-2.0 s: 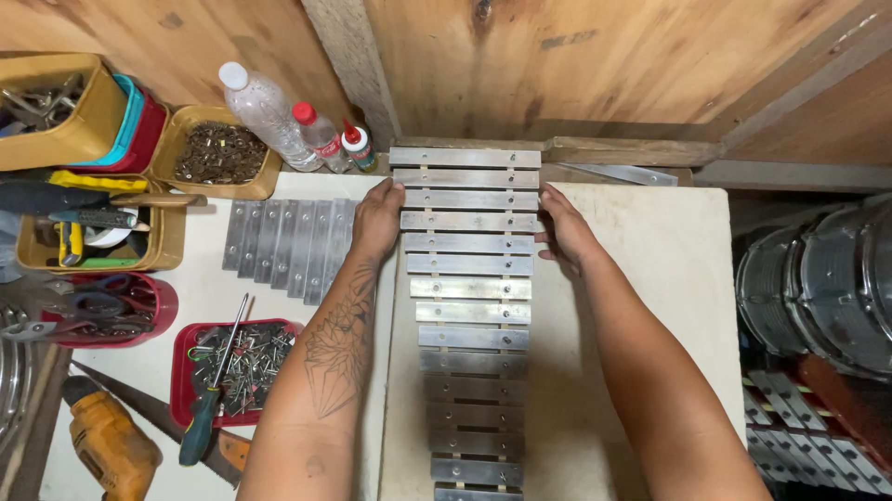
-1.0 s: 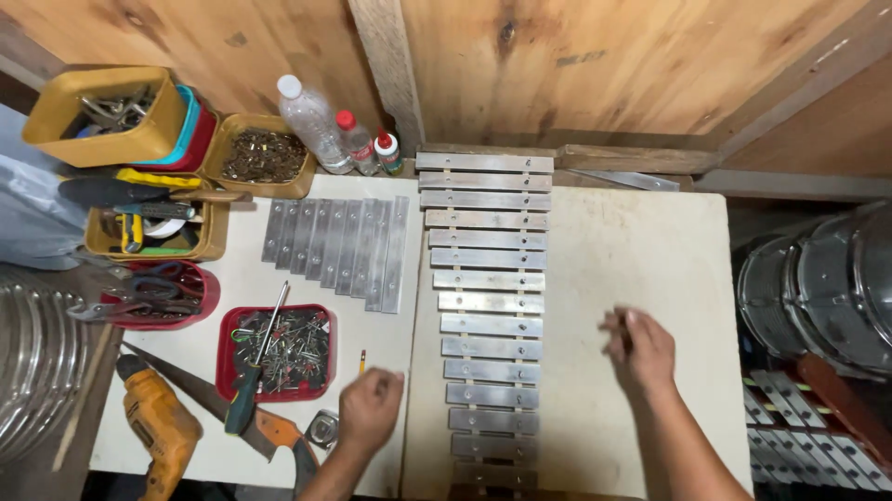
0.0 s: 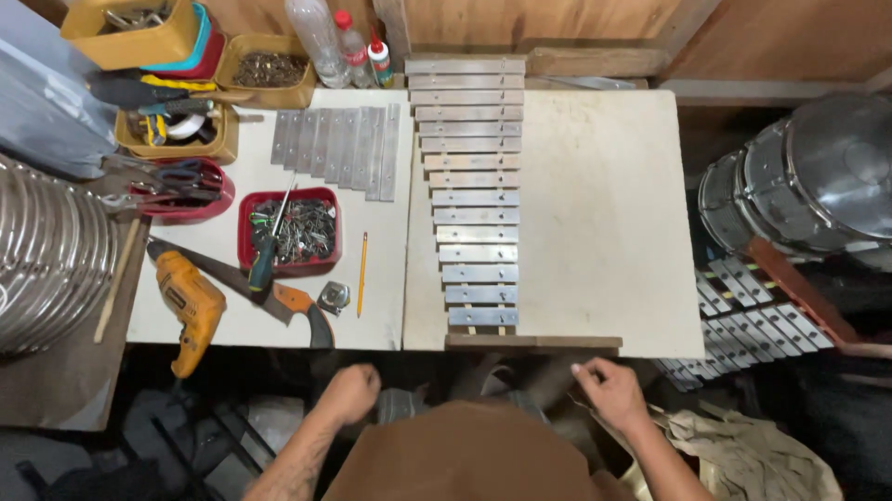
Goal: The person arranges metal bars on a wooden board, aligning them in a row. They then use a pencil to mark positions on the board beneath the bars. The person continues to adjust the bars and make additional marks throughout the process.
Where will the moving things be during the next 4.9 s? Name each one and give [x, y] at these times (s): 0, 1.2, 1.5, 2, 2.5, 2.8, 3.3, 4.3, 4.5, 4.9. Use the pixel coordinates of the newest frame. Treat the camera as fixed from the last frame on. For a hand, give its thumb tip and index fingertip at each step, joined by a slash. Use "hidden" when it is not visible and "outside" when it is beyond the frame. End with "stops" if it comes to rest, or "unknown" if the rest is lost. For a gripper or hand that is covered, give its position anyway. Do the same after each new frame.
left hand: [374, 377]/[368, 391] [424, 244]/[427, 244] [434, 243]/[436, 244] [439, 246]/[438, 248] [437, 244]/[437, 246] [436, 245]/[438, 246] [423, 239]/[423, 238] [413, 115]/[415, 123] [412, 124]/[418, 124] [412, 124]/[417, 126]
right hand: [576, 369]/[582, 384] [552, 281]/[582, 238] [551, 276]/[582, 233] [553, 274]/[583, 231] [554, 274]/[584, 232] [556, 275]/[585, 233] stops

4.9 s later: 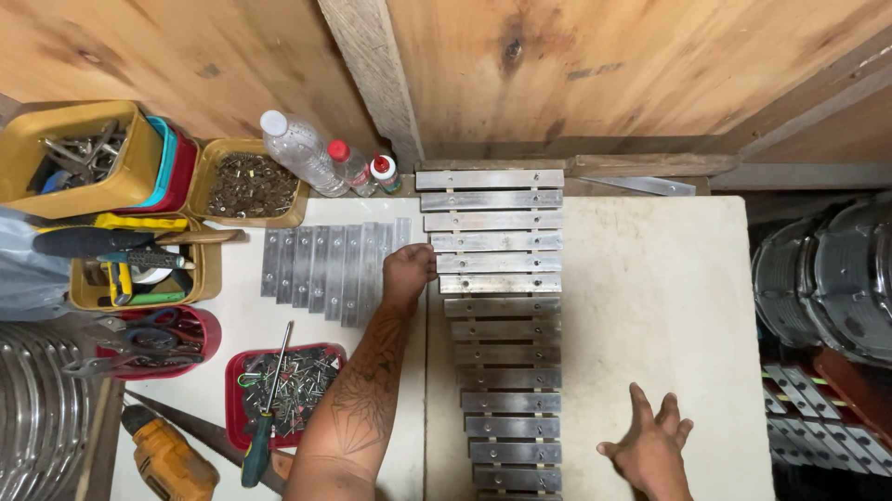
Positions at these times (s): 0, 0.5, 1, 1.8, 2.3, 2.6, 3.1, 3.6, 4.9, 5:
left hand: [427, 251]/[433, 251] [420, 231]/[419, 227] [410, 194]/[416, 198] [400, 454]/[391, 449] outside outside outside outside stops
right hand: [601, 447]/[638, 388] [601, 447]/[638, 388] [600, 446]/[636, 387] [614, 466]/[637, 420] outside outside outside stops

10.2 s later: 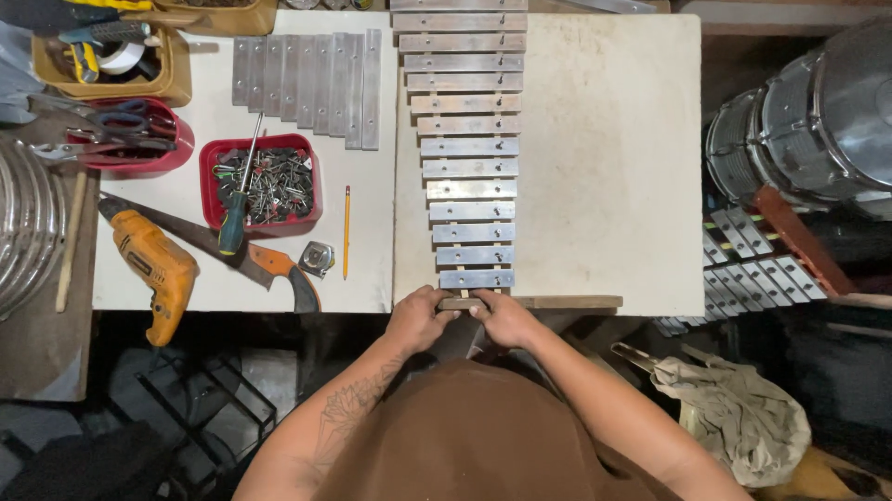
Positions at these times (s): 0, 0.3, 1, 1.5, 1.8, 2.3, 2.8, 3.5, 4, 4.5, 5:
left hand: [456, 315]/[451, 297] [456, 316]/[452, 298] [456, 316]/[450, 299] [455, 317]/[448, 300] [455, 316]/[448, 299] [453, 316]/[449, 299] [468, 315]/[447, 298] [435, 317]/[424, 301] [376, 257]/[370, 248] [455, 322]/[448, 296] [457, 315]/[455, 296]
right hand: [475, 307]/[473, 294] [479, 330]/[478, 317] [477, 330]/[475, 314] [488, 313]/[479, 297] [485, 309]/[477, 299] [485, 308]/[476, 301] [485, 316]/[485, 333] [480, 331]/[484, 326] [483, 324]/[478, 305] [487, 311]/[481, 301] [483, 306]/[479, 307]

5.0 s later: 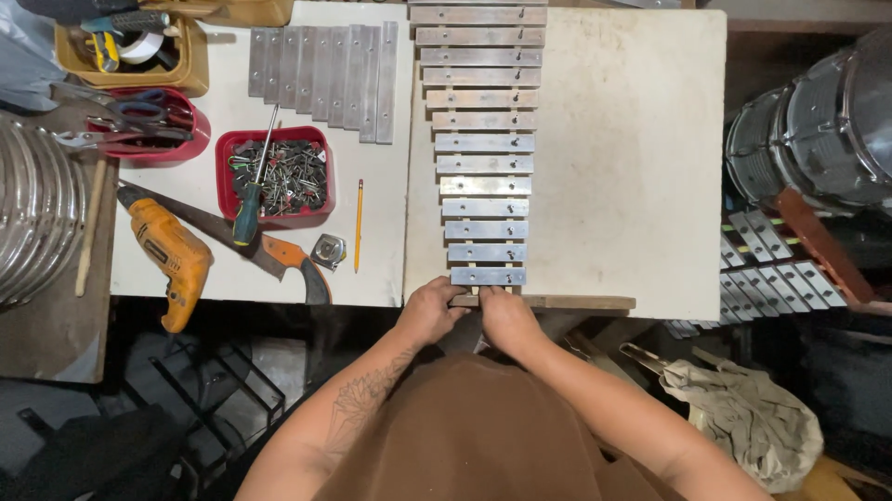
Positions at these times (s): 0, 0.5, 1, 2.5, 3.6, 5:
left hand: [465, 311]/[463, 292] [453, 316]/[432, 310] [460, 314]/[440, 310] [459, 309]/[453, 296] [462, 311]/[454, 298] [448, 287]/[441, 281]
right hand: [492, 302]/[487, 303] [493, 303]/[487, 304] [490, 309]/[483, 301] [491, 311]/[483, 300] [493, 314]/[480, 295] [534, 286]/[538, 273]

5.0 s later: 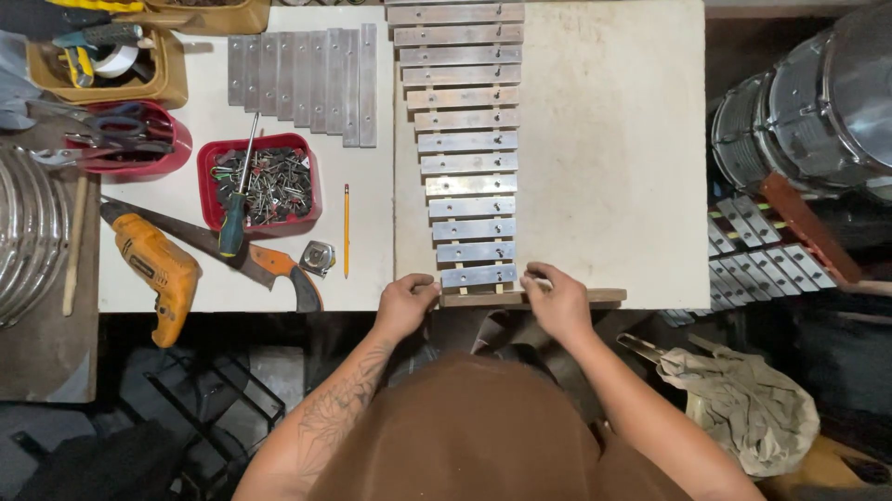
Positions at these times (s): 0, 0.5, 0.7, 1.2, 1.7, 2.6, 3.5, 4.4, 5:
left hand: [439, 288]/[432, 282] [442, 284]/[437, 278] [443, 283]/[439, 277] [442, 285]/[439, 278] [443, 282]/[439, 277] [438, 258]/[439, 259] [432, 248]/[436, 251] [433, 233]/[435, 235] [427, 226]/[431, 228]
right hand: [525, 283]/[528, 269] [516, 279]/[518, 268] [516, 279]/[518, 268] [517, 279]/[518, 268] [510, 280]/[514, 267] [514, 252]/[516, 251] [520, 238]/[520, 243] [517, 228]/[516, 230] [523, 221]/[521, 226]

